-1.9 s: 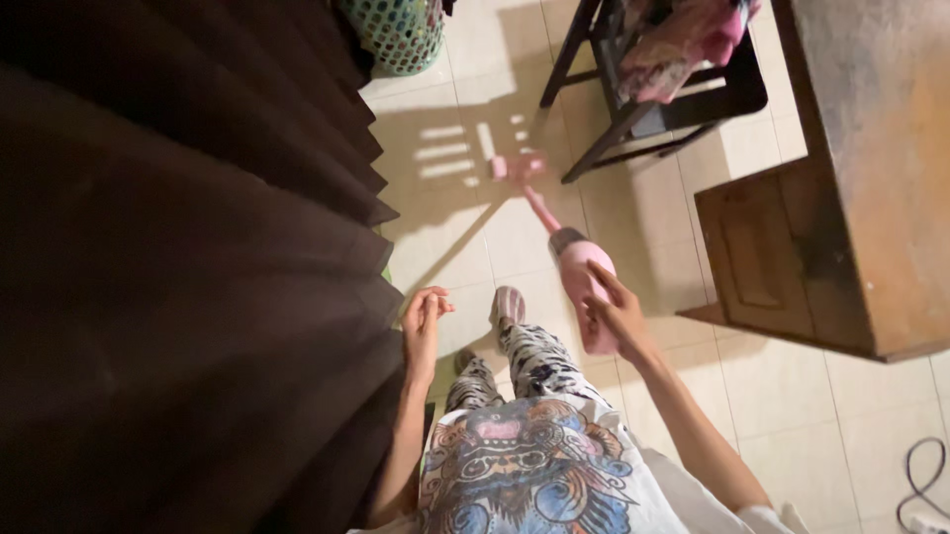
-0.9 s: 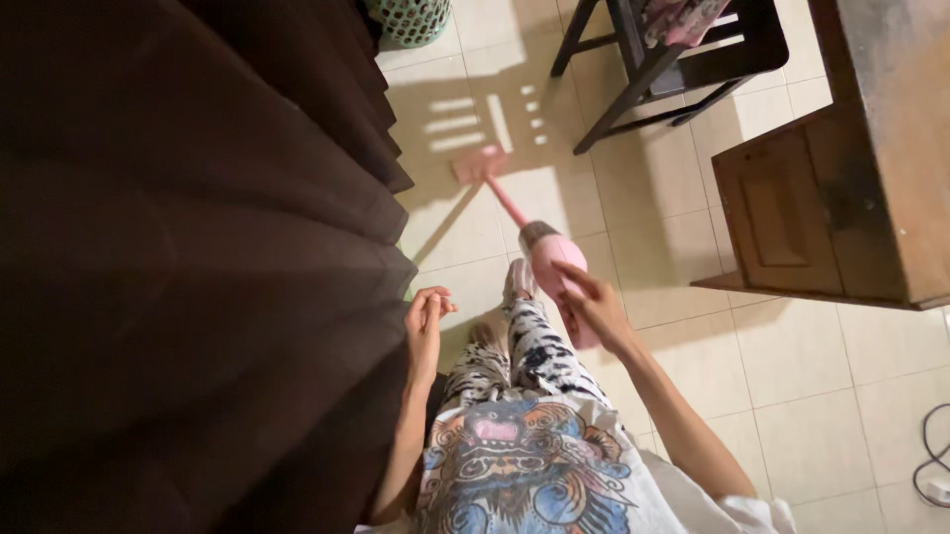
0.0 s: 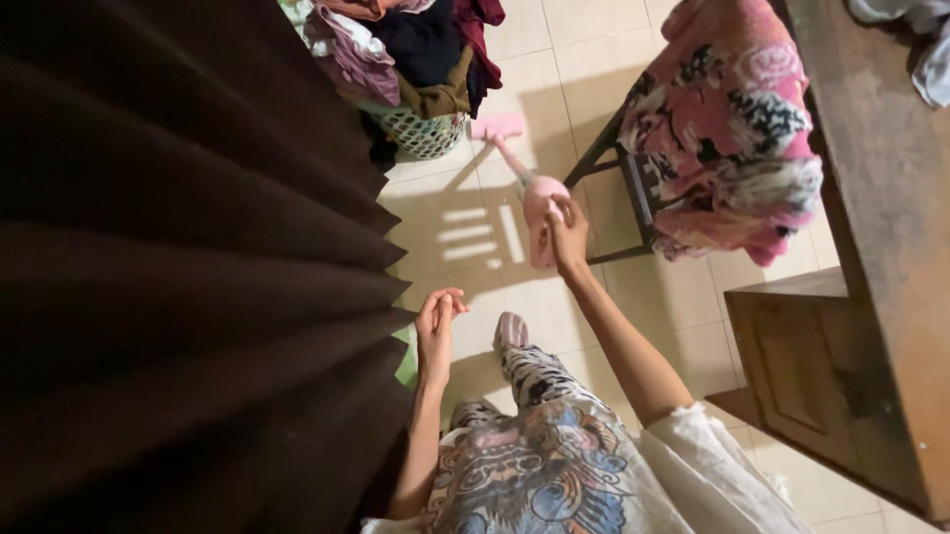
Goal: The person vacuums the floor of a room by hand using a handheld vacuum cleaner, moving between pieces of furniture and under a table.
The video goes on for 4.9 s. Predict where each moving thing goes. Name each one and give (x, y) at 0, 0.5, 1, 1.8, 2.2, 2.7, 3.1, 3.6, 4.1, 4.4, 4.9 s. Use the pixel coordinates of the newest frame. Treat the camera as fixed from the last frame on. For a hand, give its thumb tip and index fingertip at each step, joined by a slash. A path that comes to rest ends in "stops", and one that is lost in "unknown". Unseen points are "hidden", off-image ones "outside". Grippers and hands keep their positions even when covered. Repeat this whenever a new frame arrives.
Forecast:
pink handheld stick vacuum cleaner: (536, 188) (561, 207) (523, 99) (555, 115) (552, 103) (602, 78) (614, 70) (579, 44) (571, 10) outside outside
left hand: (446, 297)/(461, 297) (443, 225)/(457, 230) (425, 98)/(440, 107) (431, 63)/(442, 75) (432, 51)/(442, 61) (496, 0)/(504, 15) outside outside outside outside outside
right hand: (550, 214)/(551, 200) (577, 252)/(597, 230) (517, 129)/(509, 135) (532, 141)/(528, 149) (530, 127)/(522, 140) (560, 103)/(608, 105) (558, 108)/(599, 84) (527, 78)/(568, 60) (548, 39)/(572, 38) (577, 19)/(605, 17) (581, 26)/(570, 31)

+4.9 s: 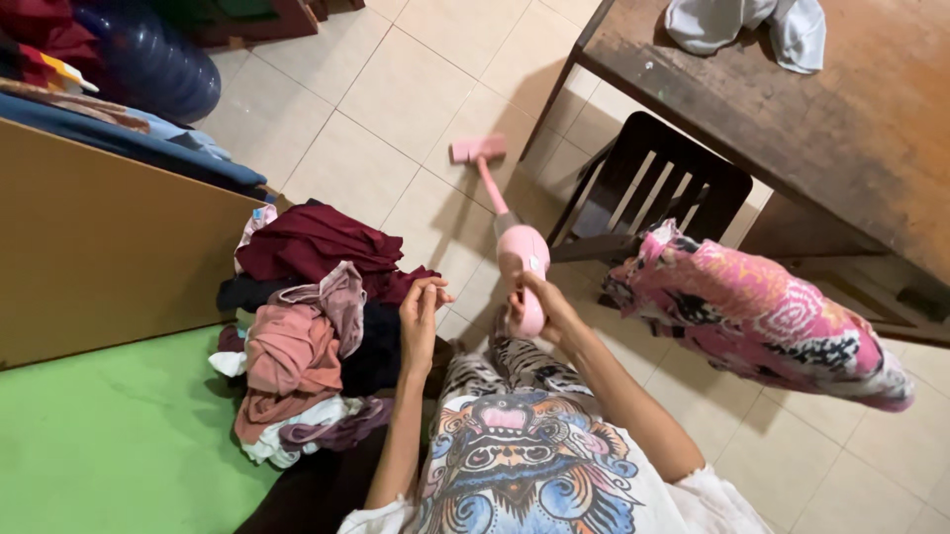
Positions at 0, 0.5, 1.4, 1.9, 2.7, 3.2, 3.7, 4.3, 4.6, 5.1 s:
pink handheld stick vacuum cleaner: (511, 228) (513, 151) (521, 38) (495, 53) (483, 21) (419, 38) (429, 55) (324, 95) (301, 90) (237, 67)
left hand: (430, 285)/(445, 287) (429, 242)/(443, 242) (393, 55)/(408, 63) (348, 71)/(364, 77) (343, 93)/(355, 90) (360, 128)/(372, 123) (343, 175)/(353, 169) (325, 186)/(335, 179) (272, 174)/(283, 166) (235, 129)/(247, 121)
right hand: (521, 276)/(515, 286) (513, 192)/(510, 202) (518, 61)/(506, 77) (505, 89)/(506, 119) (515, 49)/(524, 76) (456, 51)/(469, 78) (473, 48)/(492, 73) (365, 83)/(372, 112) (340, 89)/(352, 112) (275, 73)/(282, 91)

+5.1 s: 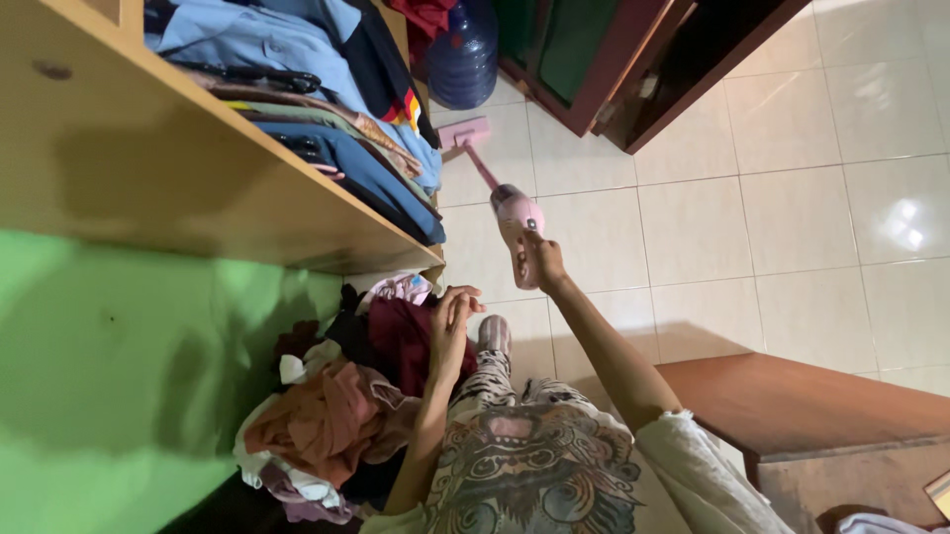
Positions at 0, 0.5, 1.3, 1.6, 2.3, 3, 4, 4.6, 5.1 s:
pink handheld stick vacuum cleaner: (508, 202) (559, 250) (624, 271) (653, 274) (720, 307) (821, 136) (861, 41) (864, 125) (876, 133)
left hand: (464, 296)/(477, 297) (471, 274)/(483, 276) (499, 257)/(508, 264) (527, 254)/(537, 262) (595, 239)/(602, 250) (730, 153)/(735, 164) (798, 59)/(797, 76) (795, 53)/(793, 68) (802, 61)/(796, 77)
right hand: (527, 232)/(518, 242) (577, 300)/(571, 309) (656, 326)/(638, 332) (661, 326)/(642, 330) (725, 366)/(708, 365) (797, 183)/(815, 178) (837, 80)/(843, 72) (836, 162)/(832, 170) (833, 153)/(841, 160)

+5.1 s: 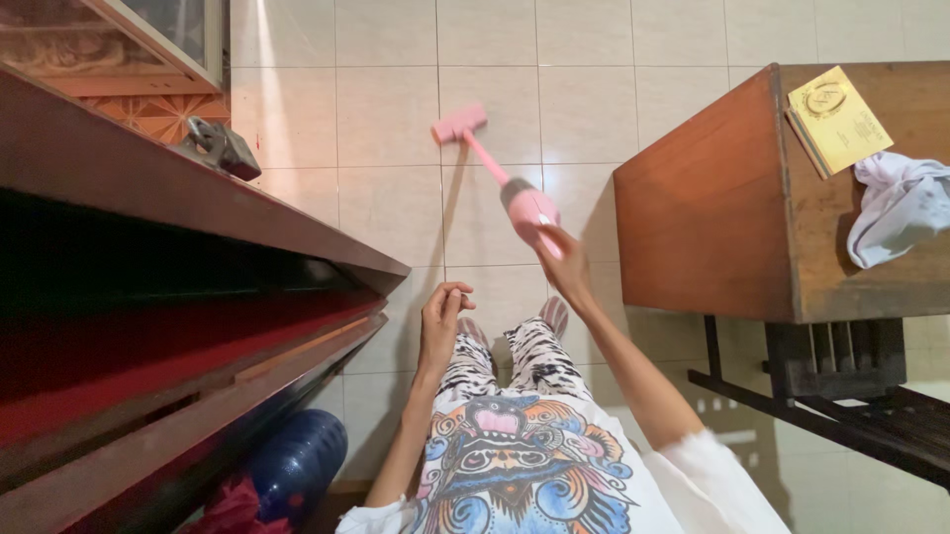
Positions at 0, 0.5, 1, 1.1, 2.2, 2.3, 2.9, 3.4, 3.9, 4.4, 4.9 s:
pink handheld stick vacuum cleaner: (520, 196) (558, 211) (612, 243) (604, 213) (671, 214) (679, 186) (710, 60) (707, 98) outside outside outside
left hand: (457, 290)/(470, 292) (452, 301)/(464, 303) (476, 286)/(488, 289) (479, 286)/(490, 290) (517, 232)/(528, 238) (527, 216)/(537, 221) (584, 135)/(595, 141) (591, 107)/(602, 110) (529, 104)/(540, 104) outside outside
right hand: (538, 243)/(540, 228) (580, 255)/(585, 242) (638, 289)/(644, 275) (617, 256)/(625, 242) (683, 271)/(691, 259) (688, 240)/(697, 226) (711, 113)/(723, 80) (744, 152)/(742, 122) (643, 48)/(644, 17) (638, 33)/(625, 4) outside

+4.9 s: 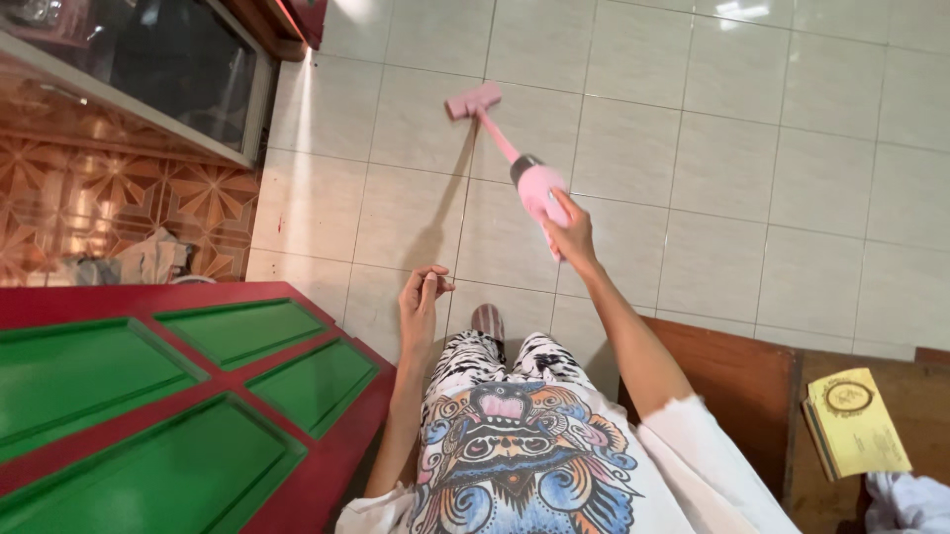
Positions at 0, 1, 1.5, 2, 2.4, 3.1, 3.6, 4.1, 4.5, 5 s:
pink handheld stick vacuum cleaner: (528, 174) (484, 66) (508, 65) (430, 47) (406, 58) (344, 84) (371, 170) (310, 193) (348, 244) (330, 229)
left hand: (430, 273)/(445, 272) (413, 153)/(428, 149) (411, 139)/(424, 133) (401, 162)/(412, 156) (400, 196)/(408, 188) (359, 232)/(370, 223) (328, 290)/(340, 280) (321, 321)/(333, 308) (321, 341)/(333, 329) (368, 306)/(380, 296)
right hand: (543, 219)/(549, 190) (523, 110)/(511, 79) (575, 88)/(545, 65) (486, 70)/(465, 50) (461, 84)/(433, 64) (397, 105)/(371, 84) (442, 184)/(405, 165) (367, 216)/(340, 193) (421, 259)/(381, 241) (389, 248)/(355, 227)

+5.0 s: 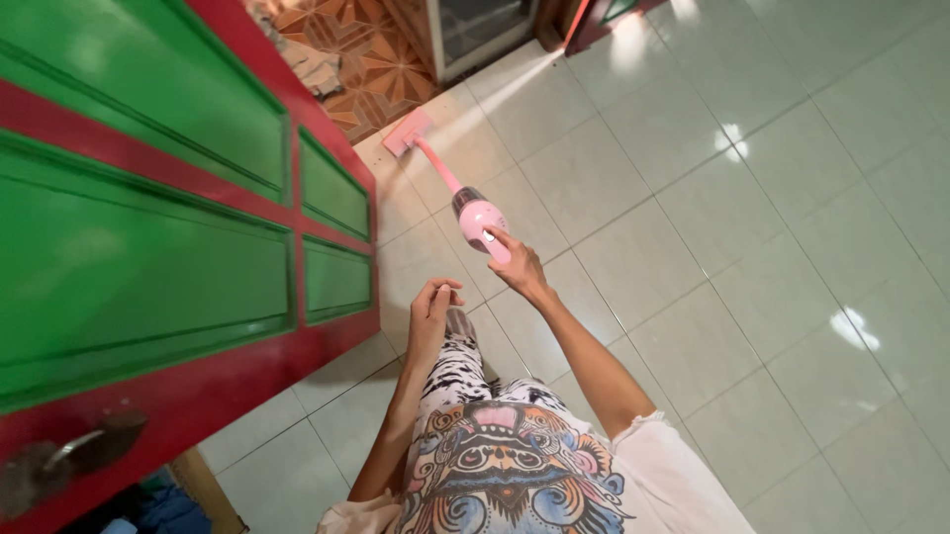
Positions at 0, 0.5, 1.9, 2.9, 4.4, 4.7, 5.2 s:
pink handheld stick vacuum cleaner: (471, 205) (657, 351) (731, 135) outside (857, 25) (817, 44) (796, 17)
left hand: (444, 288)/(459, 289) (545, 359)/(557, 363) (640, 113)/(649, 124) outside outside outside outside
right hand: (493, 259)/(487, 221) (690, 426)/(693, 383) (714, 191)/(726, 167) (787, 30)/(799, 14) (869, 61)/(873, 61) (821, 82)/(828, 83) (772, 49)/(788, 50)

